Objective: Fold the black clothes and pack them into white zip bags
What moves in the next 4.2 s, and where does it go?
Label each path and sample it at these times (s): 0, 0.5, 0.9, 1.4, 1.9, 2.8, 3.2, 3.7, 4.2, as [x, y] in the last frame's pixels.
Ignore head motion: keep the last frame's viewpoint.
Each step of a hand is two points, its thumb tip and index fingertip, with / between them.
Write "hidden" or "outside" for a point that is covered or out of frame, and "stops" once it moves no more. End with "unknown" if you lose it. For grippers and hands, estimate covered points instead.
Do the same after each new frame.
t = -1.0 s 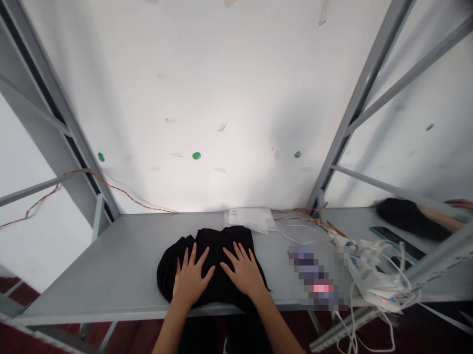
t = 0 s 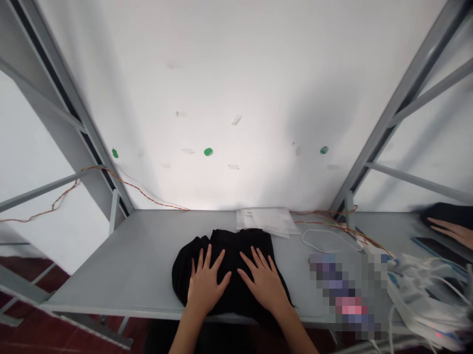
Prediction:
black garment: [235, 270] [235, 270] [238, 267] [246, 283] [248, 282] [224, 275] [230, 270] [250, 265] [233, 267]
left hand: [225, 272]/[224, 249] [227, 273]/[224, 251] [225, 237]/[223, 226] [215, 290]/[220, 274] [199, 289]/[208, 283] [194, 285]/[186, 273] [204, 270]/[199, 262] [244, 282]/[249, 270] [224, 271]/[215, 256]
right hand: [239, 269]/[241, 251] [239, 270]/[240, 253] [268, 238]/[266, 224] [286, 289]/[275, 271] [292, 280]/[289, 290] [231, 279]/[225, 259] [236, 270]/[229, 254] [256, 260]/[255, 241] [239, 274]/[241, 255]

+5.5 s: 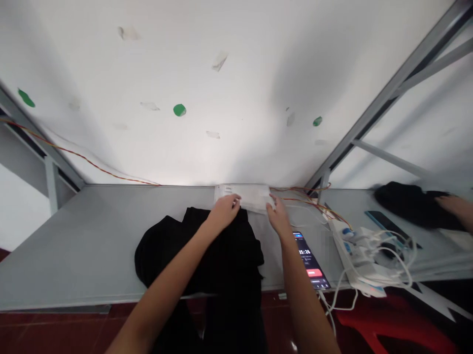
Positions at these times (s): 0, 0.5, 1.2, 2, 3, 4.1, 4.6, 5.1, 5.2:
black garment: [240, 246] [240, 246] [244, 245] [206, 265] [198, 256] [209, 262] [199, 264] stops
white zip bag: [246, 198] [239, 193] [191, 242] [190, 238] [184, 255] [207, 253] [203, 258] stops
left hand: [239, 207]/[242, 203] [223, 199]/[222, 192] [195, 265]/[198, 259] [185, 263]/[187, 268] [198, 269]/[202, 270] [183, 294]/[192, 290] [163, 291]/[169, 288] [174, 271]/[171, 257] [174, 269]/[171, 254]
right hand: [265, 203]/[266, 196] [259, 194]/[260, 184] [242, 249]/[242, 238] [205, 277]/[199, 261] [188, 254]/[189, 242] [206, 303]/[198, 289] [232, 263]/[227, 263] [228, 260]/[231, 243] [225, 261]/[227, 242]

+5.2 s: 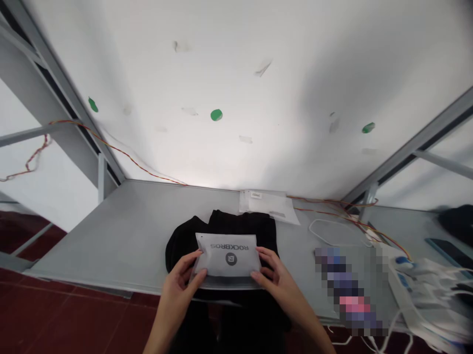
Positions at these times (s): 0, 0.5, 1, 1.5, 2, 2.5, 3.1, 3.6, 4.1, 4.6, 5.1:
black garment: hidden [230, 255] [236, 252] [236, 274] [237, 271] [234, 259] [229, 255] [233, 253] [254, 256] [224, 254] [265, 250]
white zip bag: [228, 261] [214, 194] stops
left hand: [204, 268]/[200, 253] [198, 220]/[203, 211] [217, 212]/[217, 211] [189, 297]/[201, 275] [192, 247]/[194, 245] [213, 281]/[219, 269] [184, 257]/[180, 245] [191, 238]/[177, 226] [244, 267]/[251, 251] [212, 244]/[205, 235] [249, 243]/[251, 234]
right hand: [254, 268]/[255, 248] [257, 215]/[258, 202] [266, 221]/[264, 209] [277, 307]/[268, 281] [291, 264]/[284, 262] [227, 266]/[220, 245] [206, 256]/[207, 234] [207, 255]/[208, 235] [271, 243]/[266, 227] [230, 252]/[231, 238] [279, 250]/[279, 229]

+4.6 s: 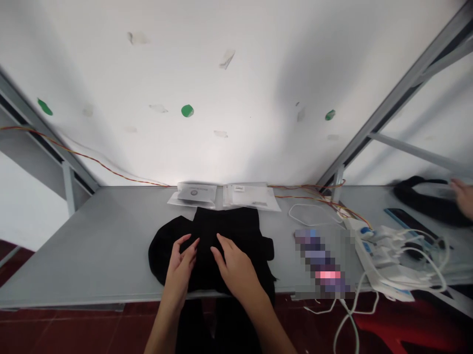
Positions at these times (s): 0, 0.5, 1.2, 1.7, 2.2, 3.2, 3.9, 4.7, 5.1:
black garment: [208, 251] [247, 241] [257, 246] [257, 246] [257, 242] [221, 257] [214, 249] stops
white zip bag: [251, 196] [251, 196] [250, 195] [244, 193] [198, 238] [197, 235] [196, 248] [204, 244] [203, 247]
left hand: [194, 243]/[189, 236] [230, 237]/[232, 228] [233, 202]/[233, 201] [231, 204]/[229, 198] [200, 260]/[202, 248] [202, 256]/[207, 255] [213, 273]/[220, 263] [206, 269]/[212, 261] [198, 292]/[200, 277]
right hand: [214, 249]/[214, 234] [260, 240]/[259, 220] [268, 206]/[269, 196] [268, 200]/[266, 195] [253, 242]/[249, 221] [218, 267]/[212, 251] [205, 248]/[207, 236] [213, 254]/[213, 238] [225, 260]/[229, 238]

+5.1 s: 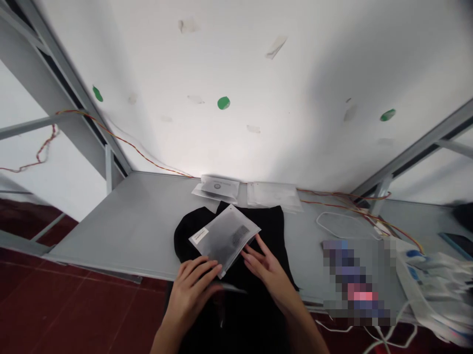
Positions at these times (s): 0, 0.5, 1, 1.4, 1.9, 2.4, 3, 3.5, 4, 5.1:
black garment: [233, 243] [234, 241] [231, 256] [229, 262] [219, 187] stops
black garment: hidden hidden hidden hidden [233, 245] [249, 255] [256, 241] [248, 278] [252, 270] [241, 261]
white zip bag: [225, 238] [226, 238] [229, 250] [228, 256] [220, 183] stops
left hand: [220, 280]/[224, 267] [214, 274]/[221, 268] [191, 270]/[194, 269] [207, 257]/[205, 240] [211, 198]/[205, 180] [225, 231]/[223, 217] [218, 238]/[218, 239] [205, 294]/[224, 284] [214, 273]/[216, 265] [201, 280]/[199, 261]
right hand: [250, 255]/[252, 234] [229, 268]/[219, 266] [270, 261]/[263, 257] [251, 252]/[249, 233] [259, 194]/[263, 183] [271, 218]/[275, 211] [301, 242]/[297, 236] [297, 311]/[275, 288] [297, 259]/[292, 260] [230, 247]/[222, 230]

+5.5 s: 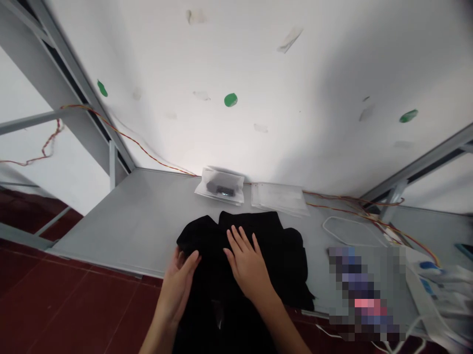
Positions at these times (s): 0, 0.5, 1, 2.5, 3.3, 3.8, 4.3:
black garment: [236, 260] [242, 252] [270, 256] [282, 256] [284, 248] stops
white zip bag: [278, 197] [278, 197] [278, 197] [278, 197] [281, 194] [276, 191] [214, 241]
left hand: [195, 248]/[192, 237] [205, 237]/[198, 235] [255, 261]/[266, 248] [277, 265]/[283, 243] [268, 206]/[270, 204] [270, 210]/[269, 210] [229, 264]/[226, 263]
right hand: [227, 248]/[223, 229] [241, 247]/[235, 231] [283, 240]/[274, 224] [286, 260]/[281, 241] [310, 211]/[305, 200] [311, 195]/[307, 187] [284, 244]/[276, 216]

